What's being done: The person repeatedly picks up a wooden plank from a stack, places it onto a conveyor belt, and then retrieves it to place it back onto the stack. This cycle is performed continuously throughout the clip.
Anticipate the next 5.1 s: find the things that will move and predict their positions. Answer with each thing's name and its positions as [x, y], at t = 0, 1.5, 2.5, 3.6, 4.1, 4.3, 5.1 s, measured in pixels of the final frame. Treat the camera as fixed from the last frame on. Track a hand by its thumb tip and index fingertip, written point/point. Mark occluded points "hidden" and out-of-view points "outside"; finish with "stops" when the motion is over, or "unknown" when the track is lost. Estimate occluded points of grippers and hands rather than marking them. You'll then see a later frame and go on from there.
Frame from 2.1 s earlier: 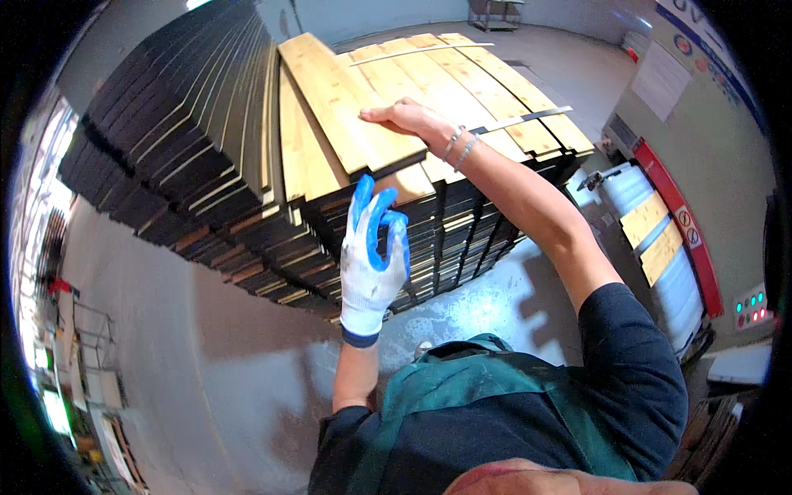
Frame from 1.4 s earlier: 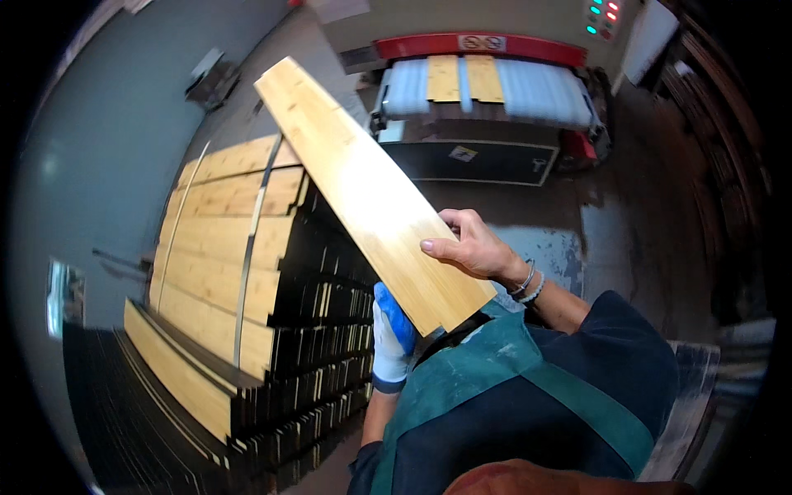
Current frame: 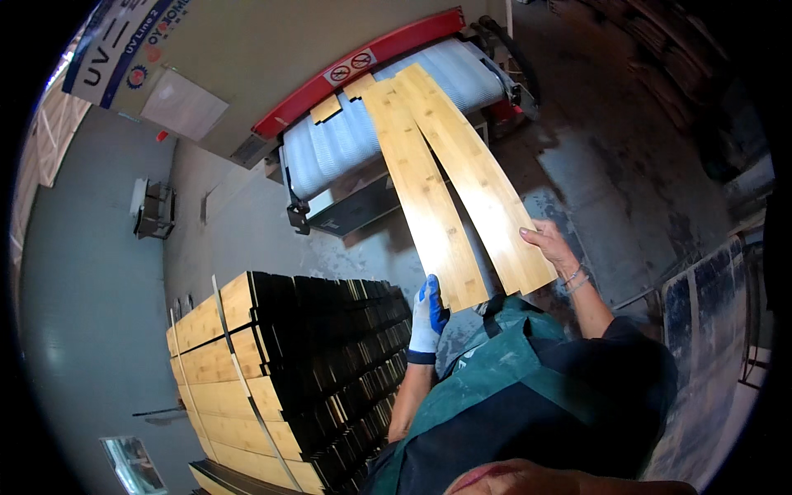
bamboo plank: [476, 171] [449, 128] [412, 75] stops
bamboo plank: [421, 192] [407, 151] [373, 94] stops
bamboo plank: outside outside outside [291, 416] [375, 283] [391, 266] [409, 206]
left hand: [441, 298]/[435, 279] [426, 223]/[424, 213] outside [384, 441]/[383, 430] [443, 362]/[418, 343] [446, 355]/[426, 333] [379, 308]/[381, 298]
right hand: [520, 232]/[513, 231] [511, 158]/[500, 165] [275, 454]/[289, 456] [350, 426]/[349, 409] [422, 315]/[430, 306] [433, 308]/[440, 298] [459, 256]/[453, 255]

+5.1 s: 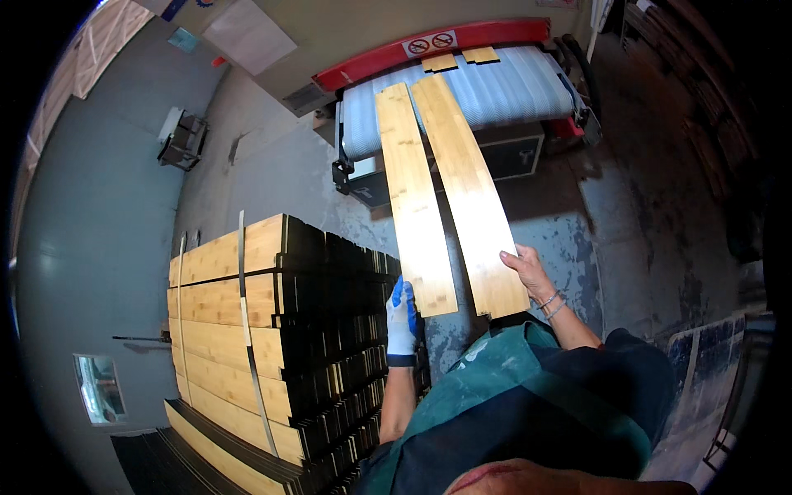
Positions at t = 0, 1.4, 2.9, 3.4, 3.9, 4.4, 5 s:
bamboo plank: [470, 192] [460, 136] [437, 79] stops
bamboo plank: [412, 198] [413, 150] [393, 89] stops
bamboo plank: [223, 460] [223, 460] [227, 439] [290, 413] [429, 247] [491, 224] [543, 178]
bamboo plank: hidden hidden [243, 463] hidden hidden hidden [472, 186]
left hand: [411, 284]/[414, 275] [389, 226]/[395, 221] [325, 478]/[303, 478] [387, 437]/[383, 435] [468, 345]/[457, 321] [490, 339]/[487, 315] [465, 303]/[469, 274]
right hand: [502, 254]/[495, 251] [490, 174]/[476, 178] [247, 451]/[259, 437] [349, 412]/[350, 398] [470, 299]/[475, 285] [504, 289]/[502, 282] [566, 250]/[558, 246]

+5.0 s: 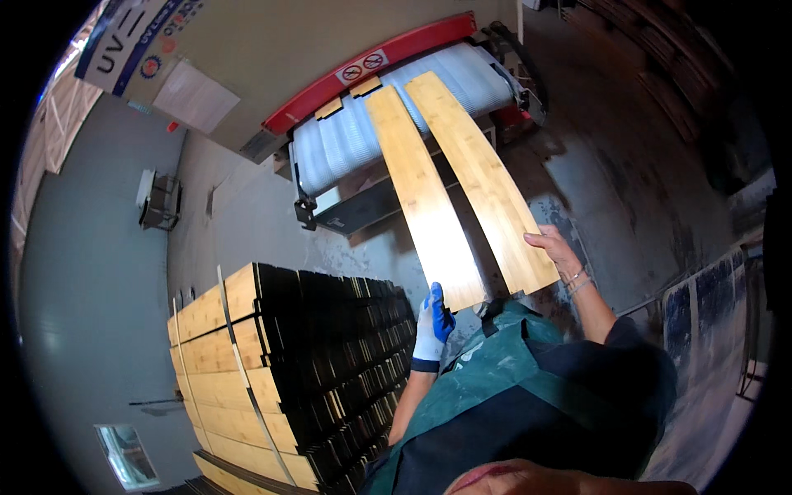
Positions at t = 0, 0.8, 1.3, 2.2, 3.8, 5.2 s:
bamboo plank: [483, 173] [460, 143] [460, 122] [420, 77] stops
bamboo plank: [422, 198] [417, 167] [421, 145] [382, 92] stops
bamboo plank: [260, 494] [260, 494] [260, 494] [260, 494] [353, 309] [399, 177]
left hand: [442, 310]/[438, 282] [426, 237]/[439, 238] [411, 220]/[431, 213] outside [434, 354]/[410, 333] [371, 279]/[383, 278]
right hand: [526, 237]/[519, 235] [498, 182]/[488, 185] [508, 161]/[495, 165] [276, 461]/[290, 463] [432, 326]/[437, 314] [453, 243]/[447, 241]

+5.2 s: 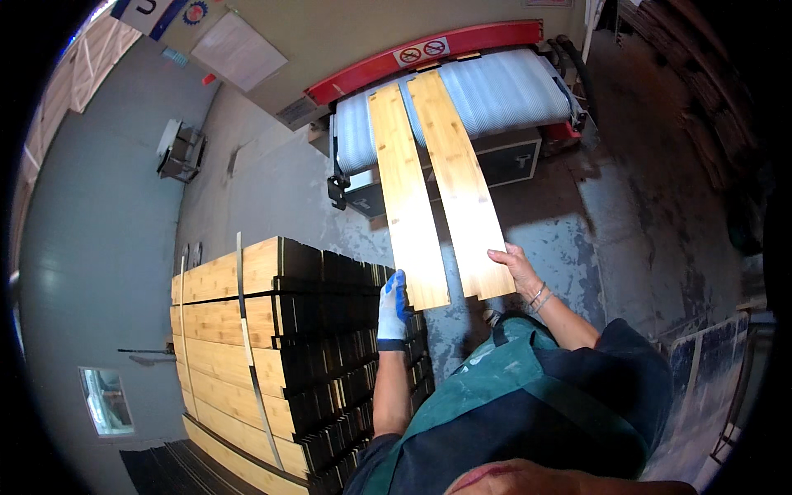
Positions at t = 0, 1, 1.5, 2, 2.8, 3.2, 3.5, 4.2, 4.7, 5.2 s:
bamboo plank: [462, 179] [426, 168] [379, 276] [379, 276] [379, 276] [379, 276] [379, 276] [379, 276] [379, 276] hidden
bamboo plank: [406, 196] [375, 189] [328, 292] [328, 292] [328, 292] [328, 292] [328, 292] [328, 292] [328, 292] hidden
bamboo plank: hidden [257, 477] [257, 477] [257, 477] [286, 493] [288, 494] [295, 444] [469, 256] [494, 210] [522, 171]
bamboo plank: hidden hidden hidden hidden hidden hidden hidden hidden [456, 230] [468, 179]
left hand: [399, 273]/[410, 274] [387, 242]/[401, 235] [366, 415]/[365, 397] outside outside outside/[349, 489] [398, 447]/[359, 446] [474, 346]/[470, 323] [460, 316]/[453, 290] [458, 295]/[457, 269]
right hand: [489, 253]/[482, 249] [496, 189]/[479, 193] [440, 306]/[439, 314] [282, 473]/[292, 466] [333, 488]/[334, 467] [324, 488]/[328, 475] [360, 456]/[359, 439] [499, 314]/[499, 308] [529, 260]/[522, 260] [551, 243]/[542, 242]

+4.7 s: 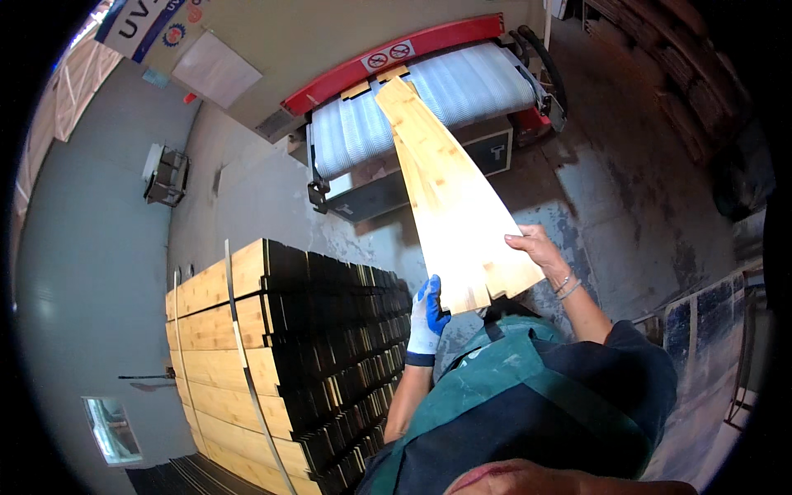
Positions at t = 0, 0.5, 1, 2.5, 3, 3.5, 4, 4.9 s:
bamboo plank: [464, 192] [490, 158] [469, 137] [442, 75] stops
bamboo plank: [427, 210] [430, 181] [417, 163] [400, 87] stops
bamboo plank: hidden hidden hidden hidden hidden hidden [283, 433] [422, 220]
bamboo plank: hidden hidden hidden hidden hidden outside [264, 458] [401, 239]
left hand: [447, 303]/[437, 278] [443, 283]/[439, 257] [437, 237]/[434, 229] unknown
right hand: [506, 239]/[501, 240] [528, 223]/[520, 223] [514, 183]/[506, 184] outside unknown

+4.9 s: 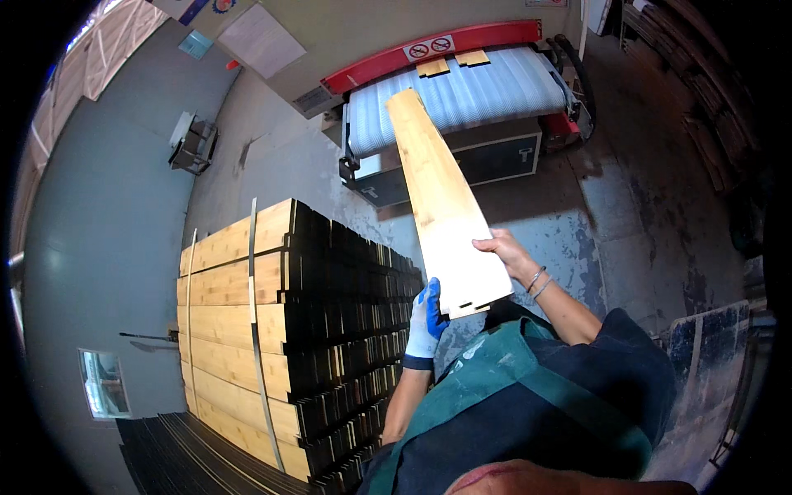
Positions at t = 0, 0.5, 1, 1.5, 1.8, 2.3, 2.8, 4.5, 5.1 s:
bamboo plank: [448, 198] [479, 169] [460, 149] [468, 134] [461, 113] [436, 72] stops
bamboo plank: [427, 210] [417, 169] [408, 151] [404, 147] [360, 177] stops
bamboo plank: outside outside outside outside outside outside outside [490, 201] [519, 166]
left hand: [444, 301]/[434, 278] [410, 249]/[423, 253] [406, 220]/[414, 225] [396, 218]/[411, 216] [364, 280]/[376, 266] outside outside [497, 309]/[489, 275] [464, 273]/[464, 256]
right hand: [474, 242]/[468, 238] [503, 222]/[497, 219] [482, 183]/[475, 182] [485, 162]/[477, 164] [463, 135]/[459, 130] [158, 442]/[174, 441] outside [517, 247]/[510, 241] [548, 225]/[540, 218]

